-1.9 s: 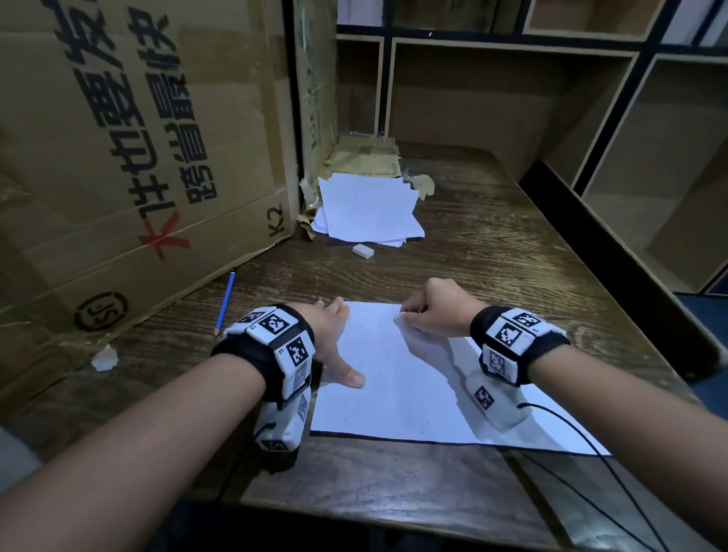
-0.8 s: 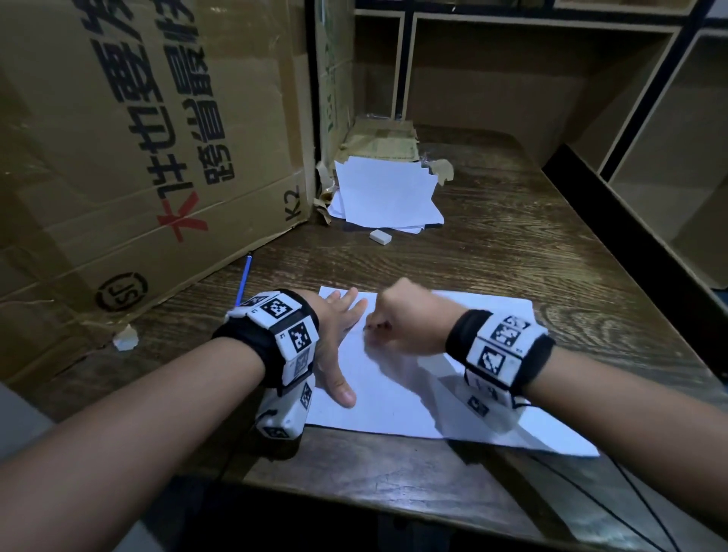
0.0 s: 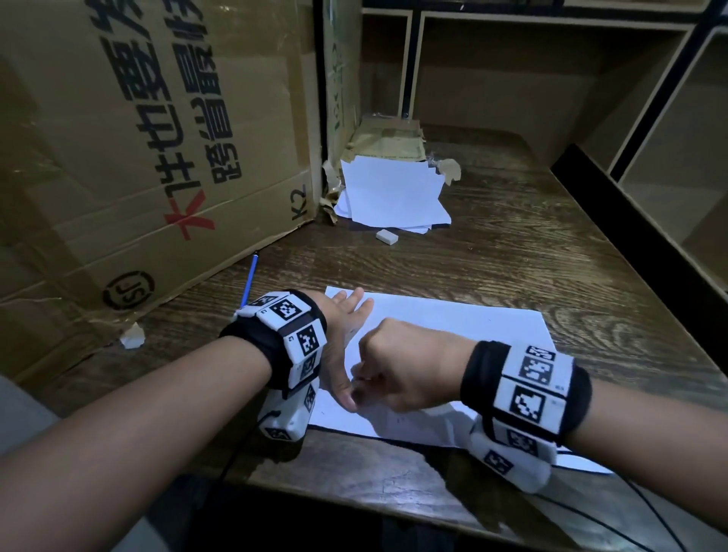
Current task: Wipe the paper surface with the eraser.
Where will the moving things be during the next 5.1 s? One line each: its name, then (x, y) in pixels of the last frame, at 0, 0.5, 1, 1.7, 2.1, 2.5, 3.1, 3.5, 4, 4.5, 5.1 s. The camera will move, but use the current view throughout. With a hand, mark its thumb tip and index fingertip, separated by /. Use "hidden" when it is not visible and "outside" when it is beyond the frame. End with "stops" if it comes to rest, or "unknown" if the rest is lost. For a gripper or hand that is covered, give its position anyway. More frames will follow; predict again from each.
tiny white eraser piece: (381, 337) (385, 341) (376, 382) (382, 359) (400, 324) (411, 309) (387, 348) (395, 337) (406, 325) (392, 339) (414, 334)
left hand: (345, 407)/(368, 297) (345, 406)/(367, 296) (347, 406)/(367, 296) (347, 405)/(367, 295) (347, 405)/(368, 295) (348, 403)/(370, 295) (392, 387)/(385, 297) (392, 386)/(384, 299) (392, 389)/(383, 298) (391, 389)/(380, 294) (393, 389)/(407, 300)
right hand: (354, 392)/(375, 395) (385, 338)/(406, 347) (382, 384)/(408, 394) (392, 363)/(413, 368) (413, 327)/(428, 333) (424, 312)/(440, 317) (395, 345)/(418, 355) (410, 328)/(428, 337) (411, 322)/(435, 329) (405, 339)/(427, 345) (423, 334)/(442, 344)

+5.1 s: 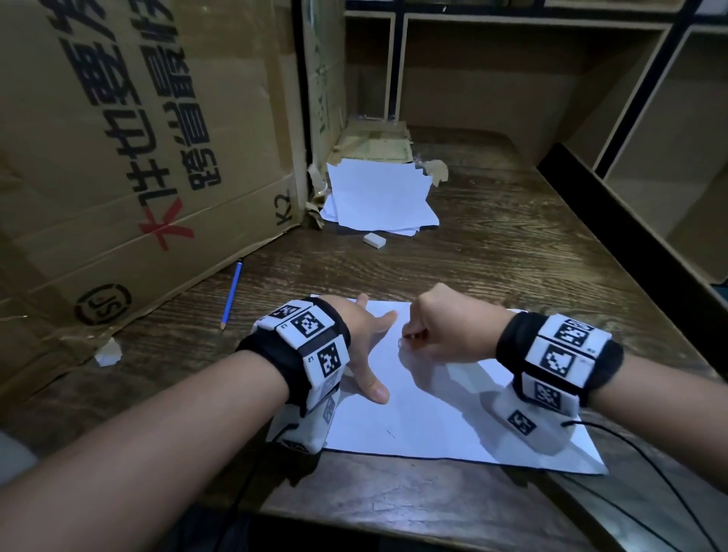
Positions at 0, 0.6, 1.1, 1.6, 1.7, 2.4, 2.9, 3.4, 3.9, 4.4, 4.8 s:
white paper sheet: (424, 379) (425, 379) (425, 379) (425, 379) (425, 379) (390, 381) stops
left hand: (382, 398)/(395, 305) (386, 394)/(398, 299) (387, 398)/(395, 300) (388, 399)/(402, 296) (388, 399)/(398, 297) (374, 385)/(351, 309) (364, 376)/(343, 324) (367, 375)/(358, 300) (367, 372)/(361, 297) (365, 378)/(362, 299) (364, 379)/(363, 300)
right hand: (413, 339)/(431, 349) (414, 317)/(435, 328) (413, 337)/(438, 349) (413, 317)/(430, 331) (407, 331)/(430, 343) (378, 322)/(400, 335) (371, 338)/(401, 344) (378, 341)/(402, 350) (370, 314)/(388, 325) (367, 326)/(381, 337) (370, 325)/(393, 332)

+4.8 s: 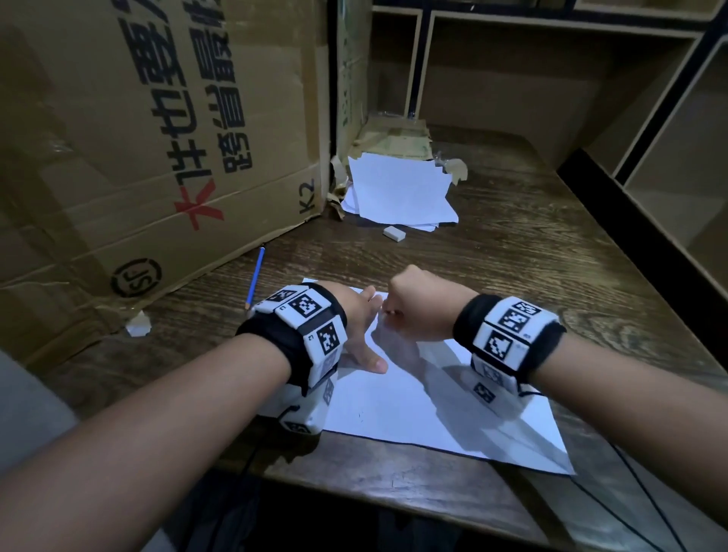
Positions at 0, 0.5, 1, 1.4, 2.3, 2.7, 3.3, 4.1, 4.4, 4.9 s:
left hand: (383, 366)/(383, 290) (378, 368)/(382, 291) (382, 361)/(379, 289) (383, 364)/(377, 290) (381, 369)/(381, 291) (374, 365)/(374, 300) (379, 367)/(377, 292) (378, 383)/(375, 293) stops
right hand: (391, 314)/(414, 321) (387, 332)/(412, 334) (396, 303)/(416, 311) (399, 298)/(416, 308) (390, 315)/(410, 320) (385, 329)/(403, 326) (382, 361)/(423, 366) (374, 375)/(403, 381) (384, 325)/(406, 333) (386, 349)/(413, 354)

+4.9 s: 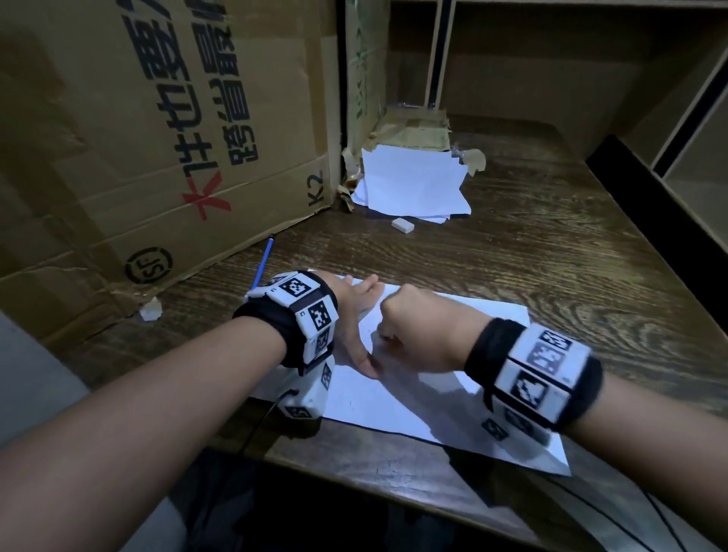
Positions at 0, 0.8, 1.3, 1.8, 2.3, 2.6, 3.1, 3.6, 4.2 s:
left hand: (371, 376)/(382, 283) (362, 373)/(352, 288) (363, 379)/(358, 288) (361, 377)/(353, 288) (359, 377)/(356, 286) (360, 376)/(355, 283) (365, 379)/(352, 284) (366, 373)/(352, 282) (362, 386)/(363, 284)
right hand: (383, 340)/(407, 345) (374, 305)/(385, 319) (352, 309)/(372, 316) (360, 327)/(390, 332) (359, 336)/(382, 343) (363, 319)/(385, 331) (369, 359)/(386, 366) (394, 324)/(417, 327) (377, 337)/(401, 339)

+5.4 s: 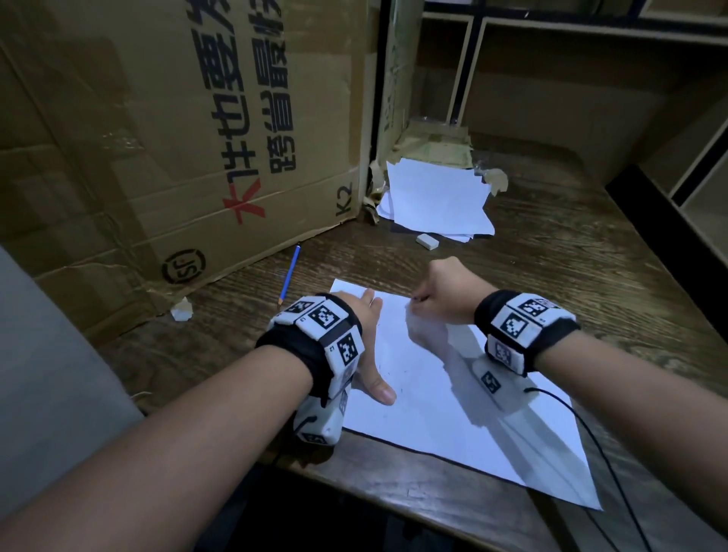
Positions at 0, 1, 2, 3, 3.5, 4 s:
white paper sheet: (430, 378) (429, 376) (430, 379) (438, 369) (434, 362) (432, 379)
tiny white eraser piece: (413, 303) hidden (381, 388) (447, 341) (436, 317) (448, 336)
left hand: (383, 402)/(377, 294) (361, 388)/(379, 303) (350, 402)/(379, 309) (367, 393)/(380, 302) (372, 393)/(378, 302) (417, 361)/(393, 334)
right hand: (421, 304)/(435, 315) (430, 311)/(451, 316) (385, 392)/(409, 400) (457, 344)/(469, 348) (448, 316)/(468, 319) (463, 338)/(479, 346)

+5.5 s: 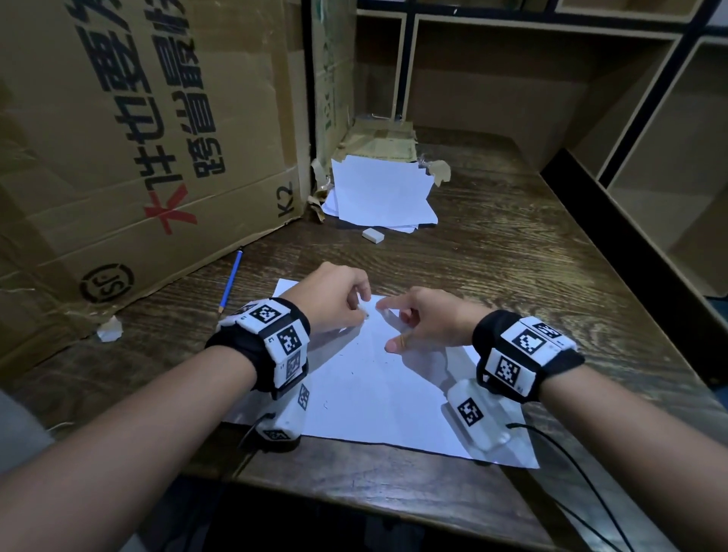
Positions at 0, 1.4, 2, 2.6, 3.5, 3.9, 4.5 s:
tiny white eraser piece: hidden (363, 326) (364, 320) (367, 326) (373, 336) stops
left hand: (366, 312)/(366, 304) (359, 323)/(363, 324) (357, 318)/(363, 320) (362, 321)/(366, 325) (369, 332)/(372, 333) stops
right hand: (381, 343)/(375, 301) (376, 352)/(365, 304) (375, 353)/(366, 303) (375, 354)/(364, 304) (376, 358)/(365, 327) (375, 360)/(371, 326) (377, 361)/(364, 333)

